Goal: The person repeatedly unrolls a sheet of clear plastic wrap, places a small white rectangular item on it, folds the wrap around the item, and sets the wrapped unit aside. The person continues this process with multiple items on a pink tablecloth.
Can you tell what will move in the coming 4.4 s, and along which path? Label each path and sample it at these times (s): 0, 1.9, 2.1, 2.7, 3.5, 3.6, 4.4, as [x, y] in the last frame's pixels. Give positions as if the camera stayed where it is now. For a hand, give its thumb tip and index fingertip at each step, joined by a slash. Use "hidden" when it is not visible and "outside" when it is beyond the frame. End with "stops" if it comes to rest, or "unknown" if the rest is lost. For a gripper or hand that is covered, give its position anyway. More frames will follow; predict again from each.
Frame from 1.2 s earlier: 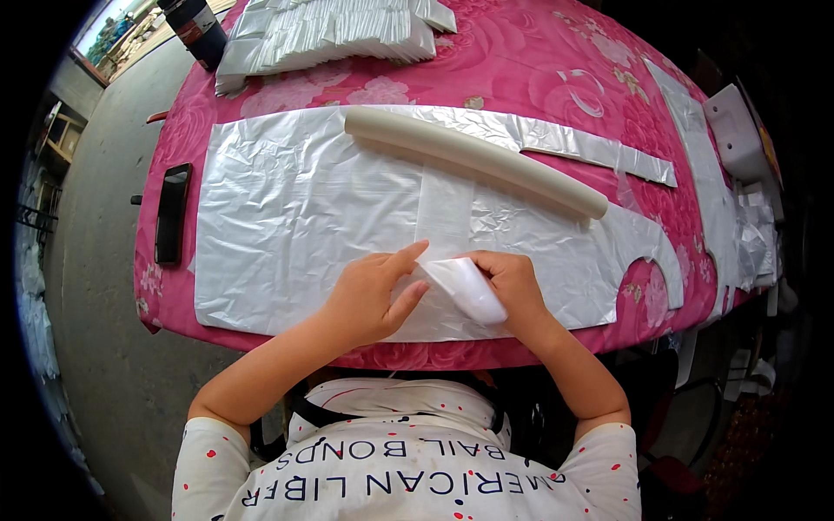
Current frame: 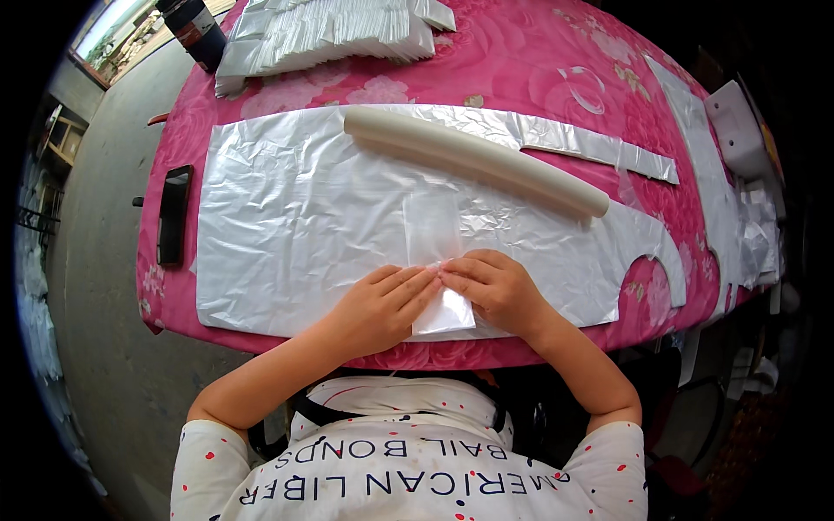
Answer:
white plastic tube: [480, 155] [480, 155] [480, 155] [480, 155] [465, 258] [472, 260] [509, 264]
translucent white plastic bag: [437, 267] [325, 361] [343, 316] [450, 90] [499, 73] stops
translucent white plastic bag: [378, 221] [378, 221] [378, 221] [378, 221] [378, 221] [378, 221] [450, 223]
left hand: [407, 307]/[437, 282] [332, 369]/[341, 364] [332, 374]/[338, 367] [350, 353]/[347, 329] [476, 316]/[479, 247] [485, 315]/[488, 246] [524, 302]/[528, 242]
right hand: [463, 286]/[447, 274] [319, 345]/[310, 289] [310, 381]/[287, 336] [474, 101]/[475, 102] [506, 311]/[501, 266] [514, 305]/[511, 261] [650, 262]/[658, 265]

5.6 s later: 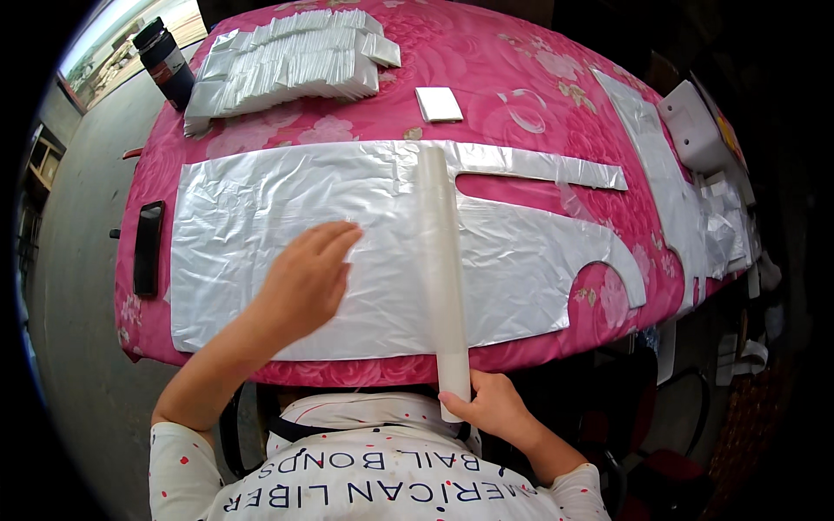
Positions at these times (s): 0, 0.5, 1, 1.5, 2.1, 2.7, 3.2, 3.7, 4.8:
white plastic tube: [446, 280] [446, 288] [445, 285] [445, 285] [445, 285] [445, 285] [373, 291] [240, 300] [219, 258]
translucent white plastic bag: [371, 247] [363, 246] [362, 244] [359, 244] [321, 239] [315, 247] [314, 268] [233, 279] [231, 213]
left hand: [338, 266]/[354, 231] [426, 300]/[420, 250] [426, 299]/[420, 249] [427, 302]/[423, 251] [434, 294]/[430, 249] [392, 169]/[416, 179] [277, 209]/[315, 215] [183, 370]/[209, 359] [265, 402]/[275, 365]
right hand: [441, 399]/[451, 386] [449, 376]/[466, 374] [457, 159]/[441, 161] [632, 150]/[624, 132] [221, 277]/[217, 251] [465, 282]/[461, 252] [334, 350]/[317, 299] [281, 336]/[249, 298] [197, 243]/[219, 209]

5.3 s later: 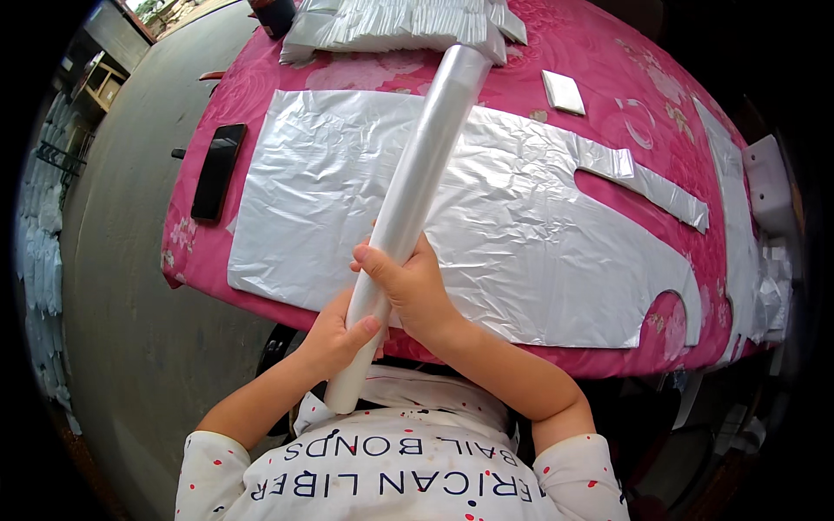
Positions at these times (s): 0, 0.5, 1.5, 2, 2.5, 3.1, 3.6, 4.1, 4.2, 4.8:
white plastic tube: [401, 224] [409, 292] [405, 354] [475, 262] [475, 262] [600, 199] [498, 228] [509, 157] stops
translucent white plastic bag: [414, 193] [436, 261] [533, 233] [503, 214] [488, 219] [494, 232] [482, 260] [484, 263] [486, 260] [489, 275]
left hand: [379, 317]/[386, 299] [351, 372]/[375, 371] [309, 391]/[322, 365] [448, 347]/[478, 309] [453, 380]/[479, 322] [445, 371]/[489, 324] [453, 361]/[490, 340] [436, 363]/[465, 348] [436, 365]/[466, 351] [453, 301]/[481, 265]
right hand: [363, 245]/[378, 221] [536, 158]/[526, 156] [615, 161]/[610, 167] [541, 147]/[539, 155] [505, 232]/[505, 196] [604, 239]/[615, 205] [508, 247]/[497, 213] [504, 277]/[475, 250] [497, 301]/[469, 278] [504, 296]/[497, 278]

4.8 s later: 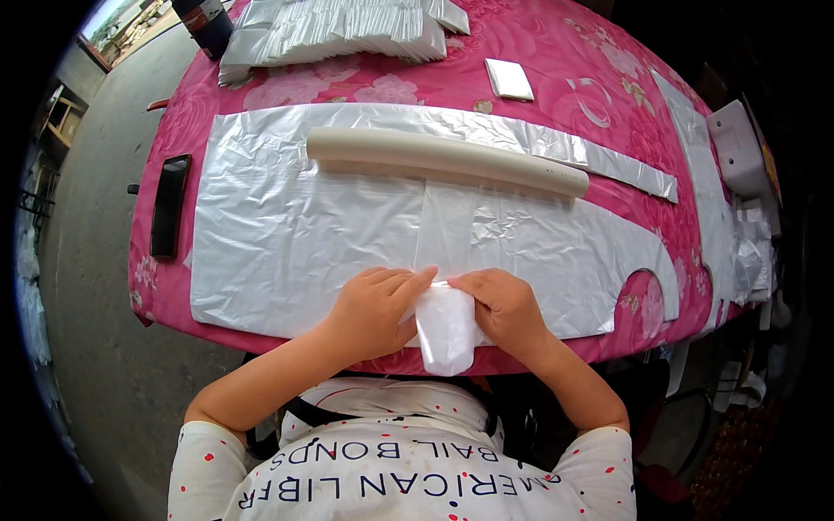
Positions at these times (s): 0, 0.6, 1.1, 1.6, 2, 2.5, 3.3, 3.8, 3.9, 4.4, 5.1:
white plastic tube: [451, 156] [451, 156] [451, 156] [451, 156] [451, 156] [451, 156] [451, 156] [451, 156] [451, 156] [451, 156] [446, 189]
translucent white plastic bag: [446, 280] [448, 232] [448, 226] [450, 270] [449, 236] [458, 227] [445, 233] [472, 151] [476, 137] [492, 82] [517, 79]
left hand: [412, 310]/[435, 271] [443, 309]/[441, 247] [423, 273]/[442, 235] [415, 312]/[442, 275] [428, 246]/[413, 199] [464, 278]/[469, 223] [432, 301]/[424, 240] [322, 373]/[328, 362] [327, 374]/[326, 363] [348, 351]/[350, 329] [412, 329]/[417, 275]
right hand: [464, 299]/[455, 282] [461, 268]/[469, 251] [472, 267]/[453, 232] [472, 296]/[460, 283] [467, 243]/[471, 259] [470, 238]/[474, 258] [446, 261]/[452, 218] [296, 385]/[279, 341] [307, 382]/[294, 353] [510, 88]/[508, 91] [514, 259]/[517, 220]

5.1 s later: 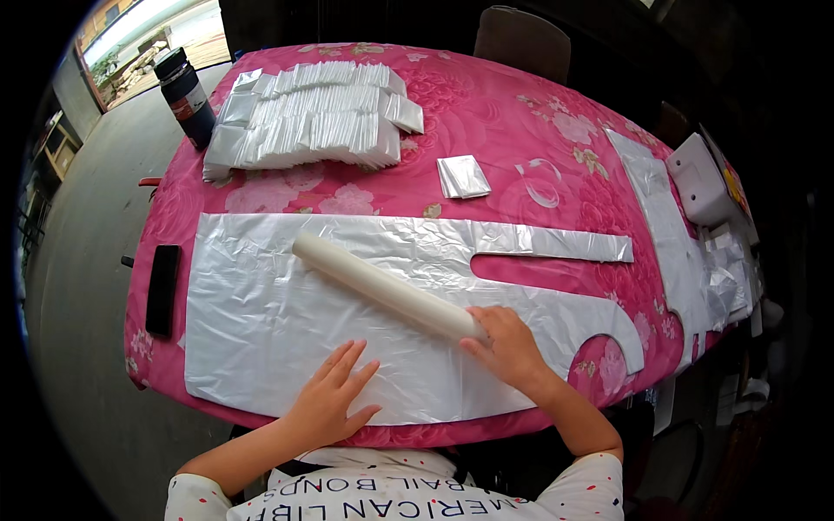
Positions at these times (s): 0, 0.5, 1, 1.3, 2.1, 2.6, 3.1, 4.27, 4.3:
white plastic tube: [397, 294] [464, 341] [468, 344] [470, 345] [467, 341] [467, 341] [467, 341] [460, 347] [461, 347]
translucent white plastic bag: [365, 319] [365, 319] [395, 313] [400, 312] [387, 321] [390, 329] [394, 331] [389, 337] [389, 337]
left hand: [377, 409]/[378, 366] [474, 412]/[480, 359] unknown
right hand: [465, 346]/[468, 311] [593, 326]/[596, 306] [621, 330]/[626, 331] [602, 330]/[609, 327] [417, 446]/[415, 405] [430, 410]/[437, 403] [590, 339]/[590, 341] [450, 457]/[463, 442] [451, 458]/[463, 443]

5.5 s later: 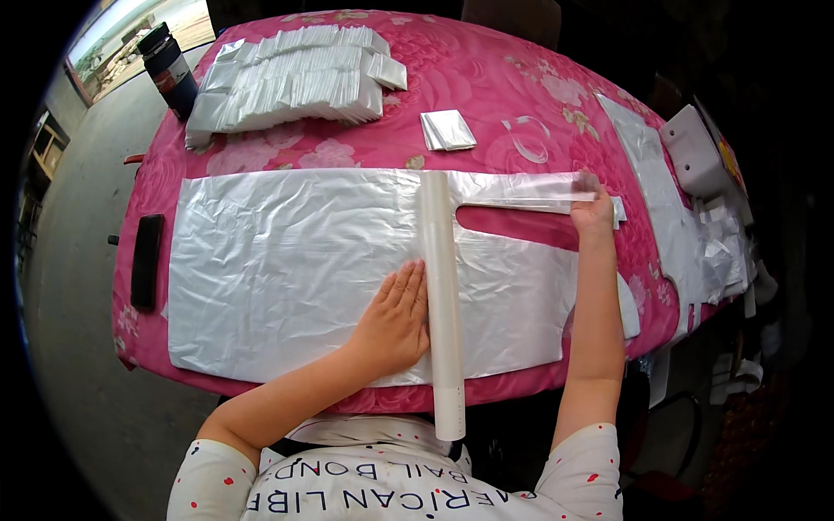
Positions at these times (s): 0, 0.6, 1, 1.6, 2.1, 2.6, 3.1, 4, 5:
white plastic tube: [444, 305] [444, 305] [444, 305] [444, 305] [352, 306] [262, 306] [198, 296] [278, 280] [304, 360]
translucent white plastic bag: [358, 267] [346, 246] [293, 263] [310, 266] [287, 302] [212, 299] [189, 269] [249, 267] [287, 334]
left hand: [422, 324]/[424, 276] [427, 319]/[427, 276] [431, 315]/[433, 273] [394, 180]/[422, 194] [273, 228]/[303, 230] [195, 367]/[212, 355] [230, 400]/[195, 365] [241, 370]/[289, 370] [260, 411]/[306, 436]
right hand: [598, 182]/[589, 171] [262, 217]/[255, 201] [204, 326]/[195, 280] [465, 335]/[462, 299] [314, 394]/[289, 349] [286, 326]/[259, 286] [177, 290]/[167, 252] [246, 274]/[265, 246] [363, 250]/[367, 254]

